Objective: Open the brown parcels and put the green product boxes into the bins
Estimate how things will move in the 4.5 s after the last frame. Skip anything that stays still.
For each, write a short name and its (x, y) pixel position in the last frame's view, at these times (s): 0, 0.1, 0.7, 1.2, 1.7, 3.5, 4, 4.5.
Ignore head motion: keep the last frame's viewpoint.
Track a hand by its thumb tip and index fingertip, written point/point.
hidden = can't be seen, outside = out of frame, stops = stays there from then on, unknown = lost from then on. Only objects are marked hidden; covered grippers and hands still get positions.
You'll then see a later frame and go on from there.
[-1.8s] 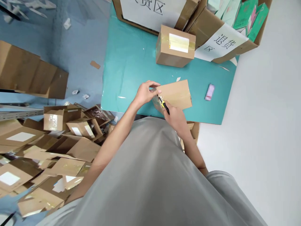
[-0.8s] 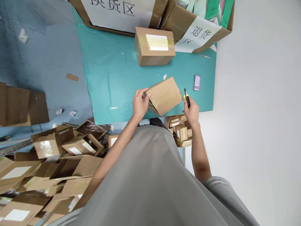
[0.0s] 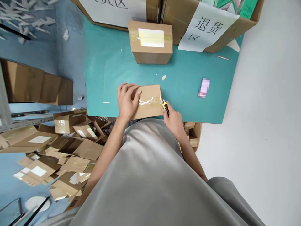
brown cardboard parcel: (146, 102) (145, 102) (146, 102) (147, 104) (147, 103) (147, 103) (137, 102) (134, 100)
black and yellow utility knife: (166, 107) (165, 107) (163, 102) (163, 111) (164, 106) (166, 111) (182, 104) (179, 106)
left hand: (141, 91)/(140, 87) (141, 91)/(140, 87) (139, 91)/(139, 87) (140, 92)/(142, 89) (140, 91)/(141, 89) (139, 90)/(140, 88) (122, 90)/(122, 85) (101, 90)/(105, 96)
right hand: (165, 111)/(167, 101) (165, 111)/(166, 102) (163, 108)/(167, 98) (164, 118)/(168, 109) (163, 113)/(168, 105) (166, 113)/(168, 107) (179, 104)/(185, 103) (157, 94)/(156, 94)

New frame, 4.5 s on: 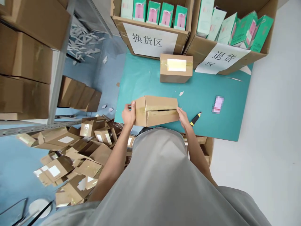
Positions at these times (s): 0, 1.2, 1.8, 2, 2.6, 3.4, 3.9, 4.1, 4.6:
brown cardboard parcel: (157, 110) (167, 111) (167, 109) (167, 107) (169, 109) (167, 107) (167, 110) (168, 109) (168, 112)
left hand: (134, 101)/(134, 106) (160, 118)/(162, 111) (153, 123)/(157, 123) (158, 122)/(158, 122) (160, 116)/(161, 110) (166, 114)/(169, 109) (170, 123)/(165, 120) (171, 120)/(165, 119) (171, 125)/(164, 123)
right hand: (177, 107)/(174, 107) (183, 111)/(184, 105) (186, 93)/(186, 96) (185, 95)/(184, 94) (179, 117)/(181, 111) (181, 117)/(183, 110) (173, 109)/(172, 107) (169, 108)/(172, 104) (164, 110)/(165, 104)

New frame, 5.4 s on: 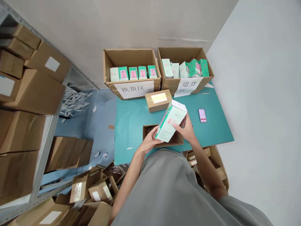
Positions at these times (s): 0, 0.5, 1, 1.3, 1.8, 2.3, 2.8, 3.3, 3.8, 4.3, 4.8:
green product box: (171, 121) (164, 101) (171, 107) (167, 104) (169, 105) (167, 103) (169, 104) (166, 106) (163, 105) stops
left hand: (164, 141)/(162, 126) (167, 122)/(151, 114) (164, 125)/(158, 123) (166, 125)/(153, 120) (162, 125)/(158, 118) (165, 125)/(151, 115) (163, 124)/(157, 118) (161, 124)/(158, 119) (165, 124)/(152, 119) (160, 123)/(155, 118) (161, 125)/(148, 116)
right hand: (171, 125)/(176, 111) (172, 98)/(183, 77) (180, 96)/(184, 81) (169, 100)/(183, 82) (177, 96)/(184, 82) (173, 97)/(186, 84) (176, 97)/(182, 83) (171, 99)/(178, 86) (164, 101)/(177, 85) (168, 100)/(176, 86) unknown

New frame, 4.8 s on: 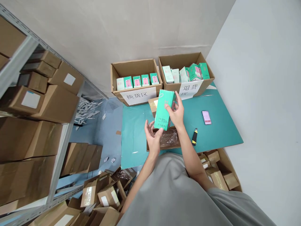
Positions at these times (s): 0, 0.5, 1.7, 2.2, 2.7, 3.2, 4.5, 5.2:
green product box: (165, 110) (166, 110) (165, 112) (167, 111) (169, 111) (176, 115) (163, 132) (172, 109)
left hand: (162, 127)/(149, 120) (166, 129)/(150, 120) (155, 123)/(158, 124) (160, 125)/(157, 124) (169, 130)/(155, 120) (173, 132)/(163, 124) (153, 126)/(148, 116) (175, 116)/(169, 110)

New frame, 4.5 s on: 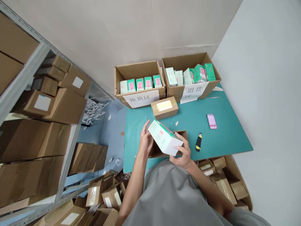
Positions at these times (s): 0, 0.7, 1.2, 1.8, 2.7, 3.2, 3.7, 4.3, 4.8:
brown cardboard parcel: (167, 146) (167, 146) (167, 146) (167, 146) (147, 165) outside outside hidden hidden
green product box: (165, 137) (175, 113) (186, 70) (187, 74) stops
left hand: (155, 132)/(150, 121) (178, 122)/(172, 115) (191, 81)/(188, 78) (137, 140)/(139, 142) (127, 182)/(132, 177) outside outside (138, 180)/(135, 179) (190, 147)/(186, 148)
right hand: (169, 154)/(175, 150) (184, 118)/(180, 112) (193, 77)/(191, 77) (190, 137)/(187, 139) (166, 153)/(164, 149) unknown

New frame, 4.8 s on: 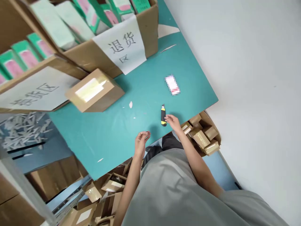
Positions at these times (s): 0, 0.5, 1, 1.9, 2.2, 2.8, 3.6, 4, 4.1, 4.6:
brown parcel with yellow tape: hidden hidden hidden (200, 137) (200, 137) (199, 137) (197, 138) (192, 137) (185, 135) (138, 129)
left hand: (147, 131)/(146, 133) (159, 110)/(158, 110) (158, 115)/(156, 116) (158, 108)/(158, 109) (154, 116)/(156, 116) (184, 135)/(183, 136) (187, 145)/(187, 143) (197, 155)/(192, 144) (191, 157)/(184, 145) (133, 142)/(130, 135)
right hand: (165, 116)/(164, 115) (167, 108)/(166, 109) (164, 111)/(164, 109) (164, 105)/(164, 105) (176, 131)/(175, 128) (197, 139)/(203, 135) (200, 143)/(208, 137) (196, 151)/(209, 137) (189, 152)/(203, 136) (133, 144)/(135, 129)

